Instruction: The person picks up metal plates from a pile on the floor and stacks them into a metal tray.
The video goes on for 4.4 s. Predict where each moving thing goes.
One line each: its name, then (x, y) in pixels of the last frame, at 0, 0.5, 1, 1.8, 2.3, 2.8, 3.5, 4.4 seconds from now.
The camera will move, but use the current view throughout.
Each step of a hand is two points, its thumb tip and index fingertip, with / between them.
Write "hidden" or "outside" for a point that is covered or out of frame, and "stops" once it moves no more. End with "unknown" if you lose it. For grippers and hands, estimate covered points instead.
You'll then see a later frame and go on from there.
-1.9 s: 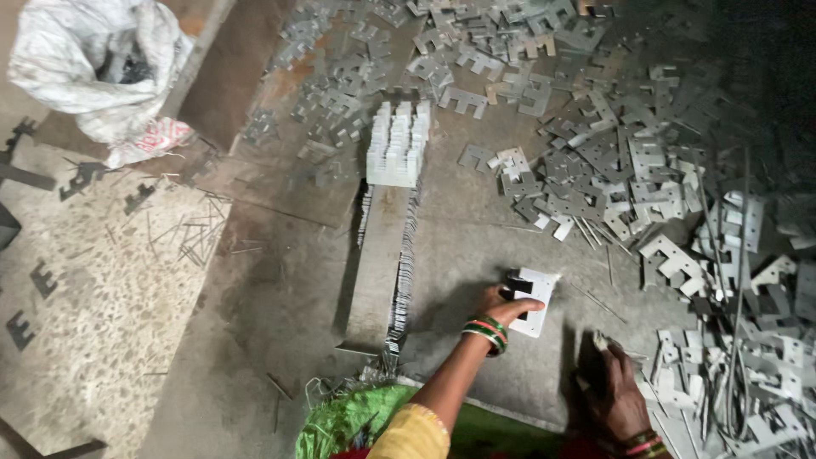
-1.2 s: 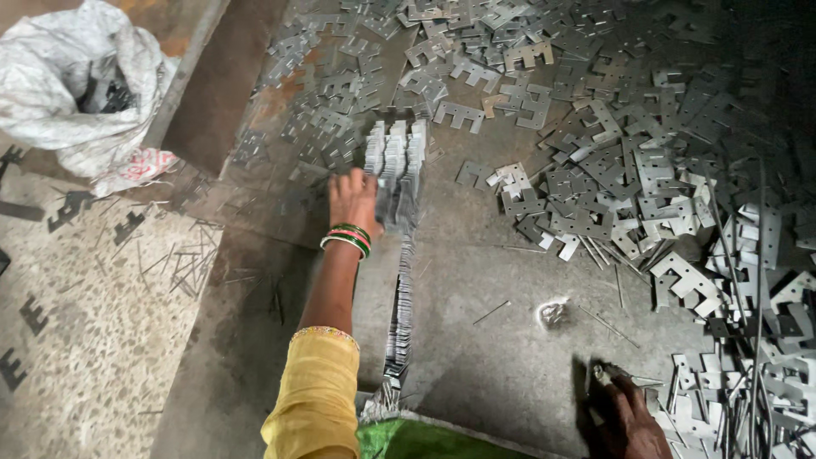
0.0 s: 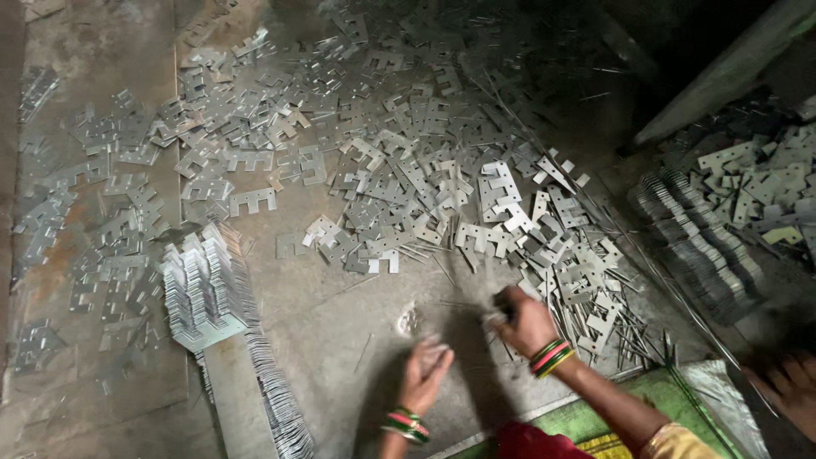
long U-bent metal wire: (469, 261) (458, 272) (446, 270) (437, 263) (439, 260) (435, 239) (439, 255) (493, 258)
left hand: (449, 353)/(438, 337) (469, 328)/(468, 318) (450, 324)/(451, 316) (441, 332)/(441, 318) (445, 322)/(444, 311) (446, 301)/(440, 285) (444, 345)/(436, 319) (520, 357)/(504, 331)
right hand: (494, 322)/(499, 301) (545, 239)/(567, 208) (524, 238)/(557, 202) (512, 166)/(536, 135) (487, 195)/(503, 166) (487, 232)/(495, 227) (436, 248)/(455, 217) (496, 274)/(483, 269)

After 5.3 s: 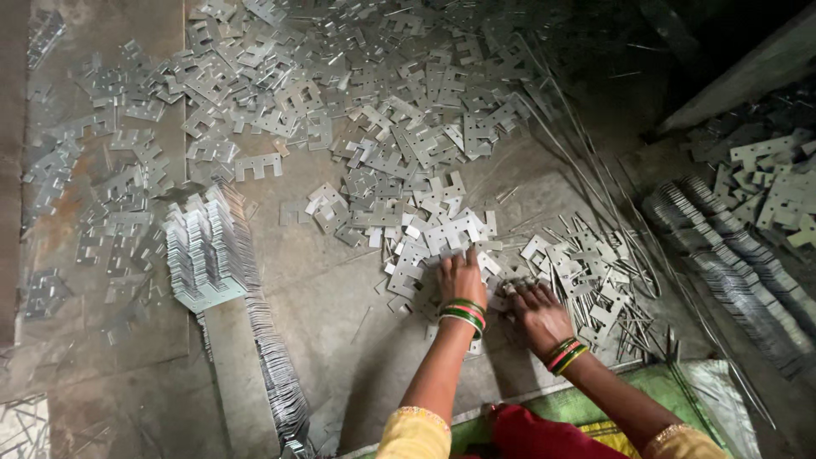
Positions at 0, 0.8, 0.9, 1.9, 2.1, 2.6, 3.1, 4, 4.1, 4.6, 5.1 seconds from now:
loose bunch of E-shaped metal plates: hidden (471, 331) (471, 344) (451, 319) (443, 328) (446, 338) (399, 339) (415, 342) (412, 344) (418, 345) (428, 346)
left hand: (479, 280)/(469, 251) (463, 327)/(458, 315) (469, 338)/(469, 332) (423, 308)/(447, 303) (433, 320)/(427, 313) (417, 315)/(452, 318) (378, 322)/(405, 319) (390, 331)/(420, 321) (388, 329)/(421, 322) (385, 327)/(423, 321) (410, 329)/(422, 320)
right hand: (510, 314)/(511, 287) (508, 298)/(503, 290) (505, 305)/(494, 294) (501, 283)/(494, 267) (525, 281)/(527, 260) (479, 293)/(464, 274) (469, 323)/(441, 316) (485, 311)/(458, 290) (487, 309)/(462, 292) (472, 302)/(468, 289) (505, 288)/(488, 267)

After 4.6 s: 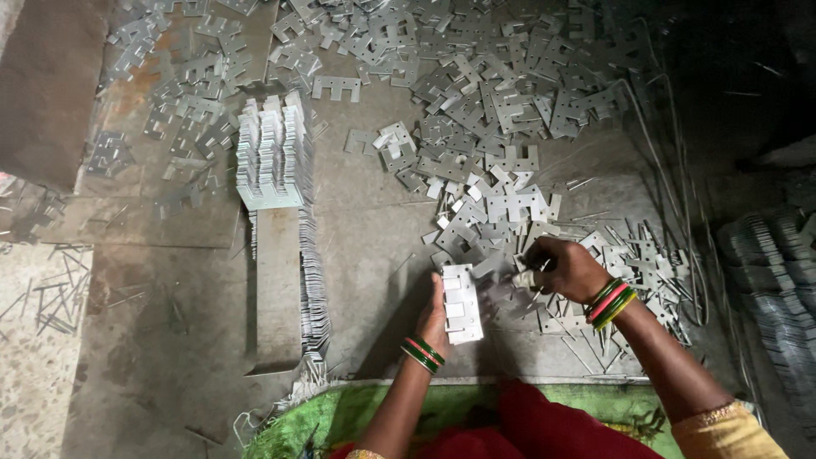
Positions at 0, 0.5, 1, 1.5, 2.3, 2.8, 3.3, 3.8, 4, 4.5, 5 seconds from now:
loose bunch of E-shaped metal plates: (462, 303) (473, 308) (468, 308) (463, 309) (471, 312) (466, 315) (463, 316) (466, 319) (472, 318) (479, 317) (466, 313)
left hand: (435, 278)/(471, 283) (461, 286)/(470, 282) (456, 277)/(482, 290) (452, 281)/(477, 289) (448, 282)/(472, 292) (448, 283)/(478, 297) (445, 285)/(475, 296) (446, 285)/(478, 298) (454, 286)/(483, 295) (464, 284)/(490, 295) (440, 277)/(480, 290)
right hand: (531, 277)/(530, 264) (560, 275)/(547, 250) (547, 264)/(529, 257) (527, 288)/(528, 246) (534, 279)/(530, 255) (611, 265)/(623, 240) (654, 259)/(664, 241) (613, 263)/(630, 239) (607, 255)/(602, 251) (635, 384)/(615, 363) (589, 330)/(573, 308)

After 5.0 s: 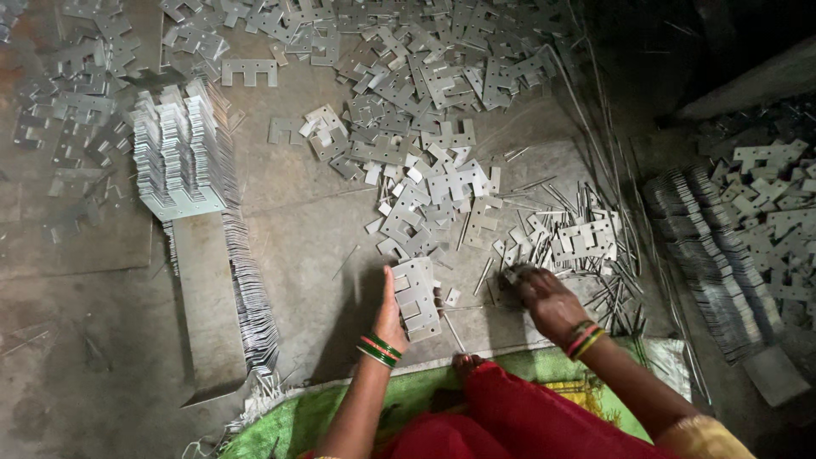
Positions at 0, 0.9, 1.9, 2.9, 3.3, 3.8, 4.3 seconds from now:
loose bunch of E-shaped metal plates: (417, 298) (413, 310) (419, 305) (413, 306) (407, 306) (408, 302) (399, 293)
left hand: (386, 267)/(428, 273) (378, 278)/(420, 286) (391, 279)/(430, 282) (377, 277)/(422, 282) (374, 282)/(415, 281) (375, 273)/(417, 278) (365, 268)/(404, 269)
right hand: (536, 295)/(518, 277) (517, 291)/(510, 259) (515, 258)/(521, 236) (523, 288)/(517, 276) (498, 220)/(472, 211) (482, 242)/(458, 239) (461, 208)/(449, 212)

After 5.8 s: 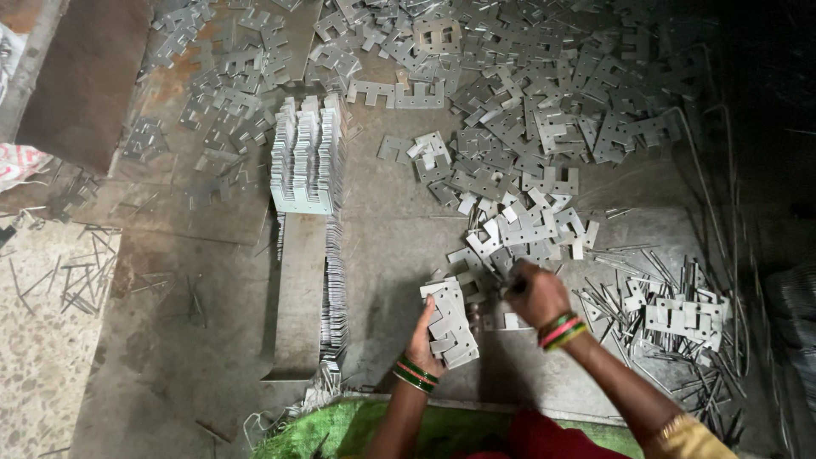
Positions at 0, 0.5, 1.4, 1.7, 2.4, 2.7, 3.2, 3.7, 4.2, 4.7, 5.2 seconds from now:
loose bunch of E-shaped metal plates: (450, 323) (454, 332) (464, 337) (467, 342) (470, 349) (472, 345) (474, 343) (469, 346) (470, 344) (472, 331) (460, 333)
left hand: (433, 303)/(454, 304) (435, 306)/(459, 307) (459, 313)/(480, 314) (458, 318)/(475, 323) (460, 313)/(482, 323) (472, 320)/(486, 322) (462, 324)/(475, 321) (460, 327)/(473, 322) (460, 323)/(471, 318) (451, 313)/(469, 312) (446, 317)/(463, 316)
right hand: (504, 291)/(512, 276) (546, 249)/(524, 223) (550, 278)/(544, 266) (540, 277)/(560, 248) (572, 248)/(548, 226) (592, 255)/(573, 256) (547, 282)/(527, 248) (564, 262)/(567, 233) (571, 270)/(567, 239) (551, 287)/(525, 273) (560, 299)/(539, 270)

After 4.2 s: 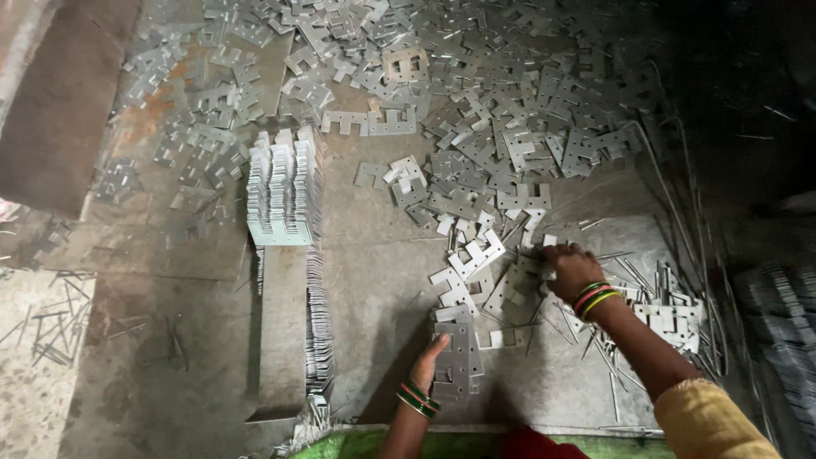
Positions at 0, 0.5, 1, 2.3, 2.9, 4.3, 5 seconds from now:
loose bunch of E-shaped metal plates: (456, 358) (458, 345) (447, 348) (437, 350) (433, 350) (404, 358) (370, 357)
left hand: (445, 338)/(456, 332) (436, 329)/(454, 326) (431, 333)/(448, 330) (414, 330)/(436, 329) (408, 327)/(433, 325) (379, 338)/(403, 327) (336, 346)/(366, 330)
right hand: (548, 277)/(541, 248) (530, 295)/(505, 284) (540, 307)/(517, 279) (506, 254)/(471, 241) (470, 308)/(438, 297) (472, 289)/(484, 259) (497, 265)/(498, 260)

